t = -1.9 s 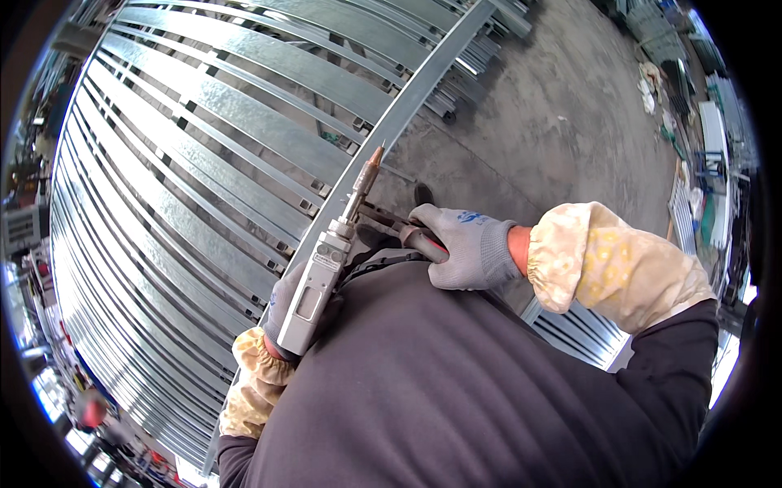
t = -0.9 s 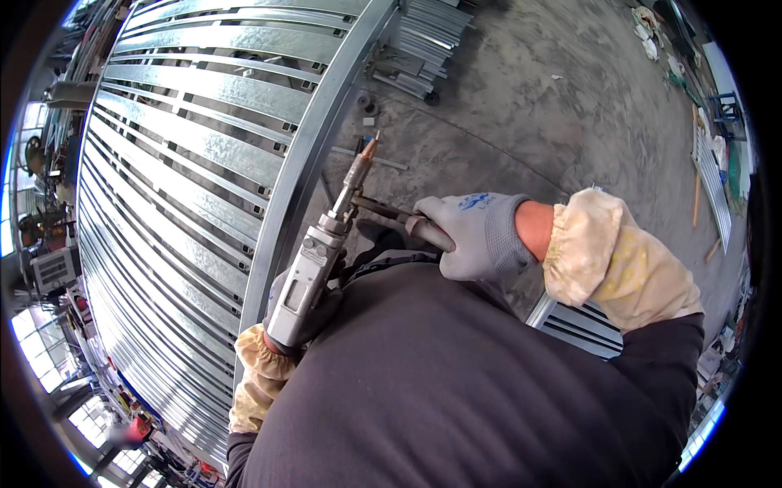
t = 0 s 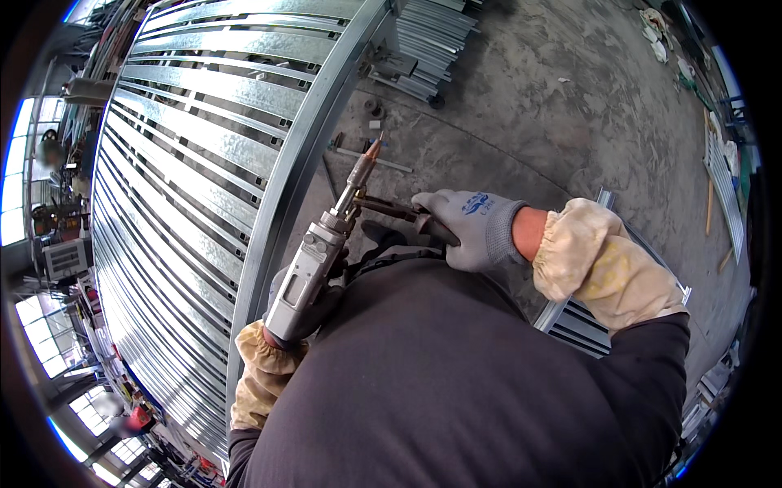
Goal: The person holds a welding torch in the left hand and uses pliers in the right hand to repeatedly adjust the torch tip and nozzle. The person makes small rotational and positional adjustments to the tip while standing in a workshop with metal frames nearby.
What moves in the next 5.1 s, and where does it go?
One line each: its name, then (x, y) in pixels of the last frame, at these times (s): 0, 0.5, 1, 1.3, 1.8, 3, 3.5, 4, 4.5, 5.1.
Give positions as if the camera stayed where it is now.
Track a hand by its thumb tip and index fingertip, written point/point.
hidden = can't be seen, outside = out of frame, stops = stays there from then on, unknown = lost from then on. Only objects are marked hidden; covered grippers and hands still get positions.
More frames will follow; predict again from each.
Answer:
silver welding torch with copper nozzle: (318, 250) (297, 262) (293, 259) (295, 257) (299, 257) (291, 213) (288, 213) (291, 224) (281, 222) (270, 215)
needle-nose pliers with red and black handles: (420, 221) (409, 219) (417, 206) (407, 188) (408, 199) (452, 178) (426, 201) (411, 228) (385, 235) (372, 229)
left hand: (335, 291)/(337, 246) (322, 306)/(323, 255) (320, 303)/(316, 254) (321, 302)/(318, 254) (324, 300)/(319, 252) (325, 262)/(329, 220) (344, 203)/(353, 175) (328, 200)/(324, 200) (332, 209)/(325, 213) (315, 210)/(312, 208)
right hand: (452, 246)/(421, 197) (431, 233)/(401, 206) (443, 225)/(399, 183) (430, 211)/(394, 168) (440, 223)/(408, 181) (484, 222)/(441, 174) (452, 249)/(427, 214) (432, 277)/(413, 222) (404, 285)/(392, 239) (386, 264)/(363, 209)

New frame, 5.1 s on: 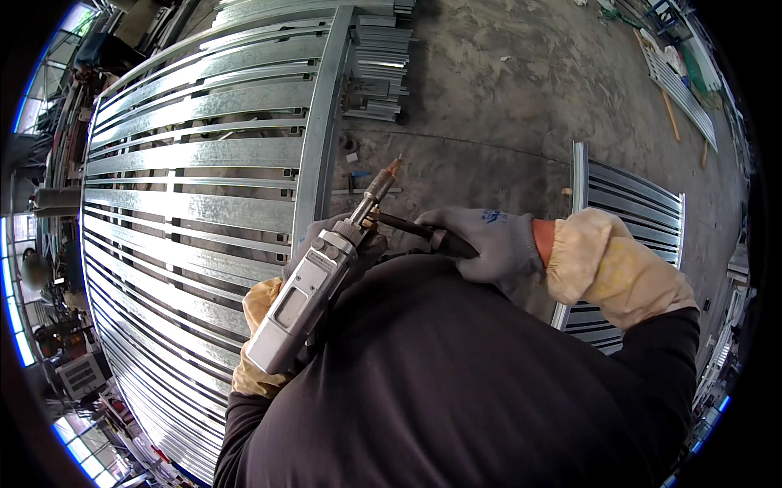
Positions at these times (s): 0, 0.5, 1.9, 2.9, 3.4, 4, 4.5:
silver welding torch with copper nozzle: (324, 261) (311, 258) (305, 264) (310, 259) (285, 257) (287, 254) (291, 261)
needle-nose pliers with red and black handles: (435, 237) (423, 231) (418, 247) (425, 238) (435, 225) (392, 176) (388, 177)
left hand: (370, 241)/(364, 240) (359, 246)/(345, 238) (347, 250)/(343, 246) (349, 251)/(344, 252) (339, 249)/(330, 250) (330, 241)/(325, 246) (327, 248)/(327, 248)
right hand: (460, 262)/(420, 222) (461, 266)/(432, 235) (450, 279)/(412, 238) (450, 266)/(406, 220) (453, 261)/(425, 226) (369, 197)/(370, 172) (359, 201)/(356, 171)

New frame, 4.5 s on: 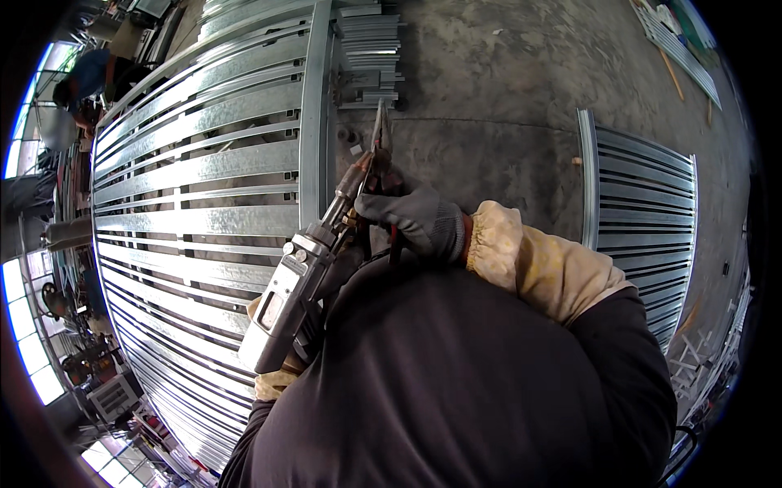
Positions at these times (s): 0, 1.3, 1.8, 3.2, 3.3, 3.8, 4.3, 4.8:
silver welding torch with copper nozzle: (301, 262) (312, 263) (294, 276) (310, 284) (310, 284) (299, 274) stops
needle-nose pliers with red and black handles: (382, 171) (386, 184) (377, 187) (392, 191) (390, 190) (425, 197) (411, 262) (397, 271)
left hand: (335, 246)/(335, 245) (323, 278)/(325, 268) (319, 285)/(320, 273) (312, 311)/(309, 293) (311, 313)/(309, 294) (309, 318)/(306, 296) (313, 311)/(308, 287) (317, 303)/(312, 275)
right hand: (355, 199)/(349, 168) (361, 209)/(358, 187) (350, 222)/(346, 192) (359, 218)/(357, 198) (360, 219)/(356, 197) (423, 255)/(412, 224) (451, 281)/(427, 238) (427, 293)/(419, 258)

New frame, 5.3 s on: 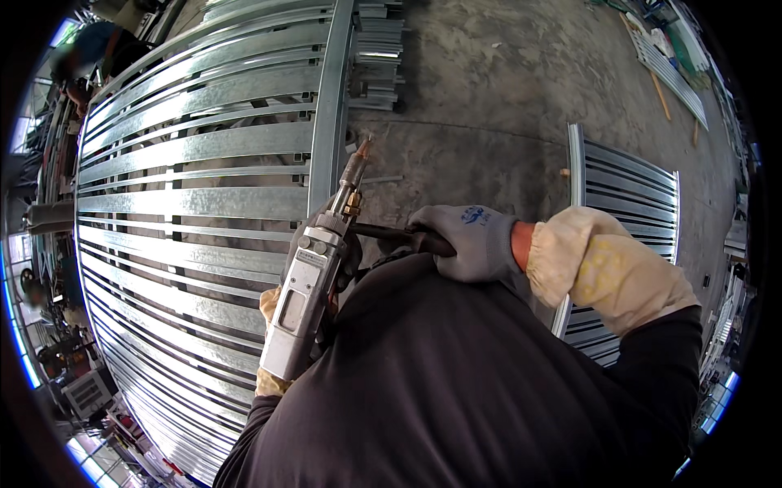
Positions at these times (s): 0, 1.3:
silver welding torch with copper nozzle: (314, 256) (307, 280)
needle-nose pliers with red and black handles: (417, 240) (399, 250)
left hand: (343, 266)/(337, 233) (304, 305)/(299, 270)

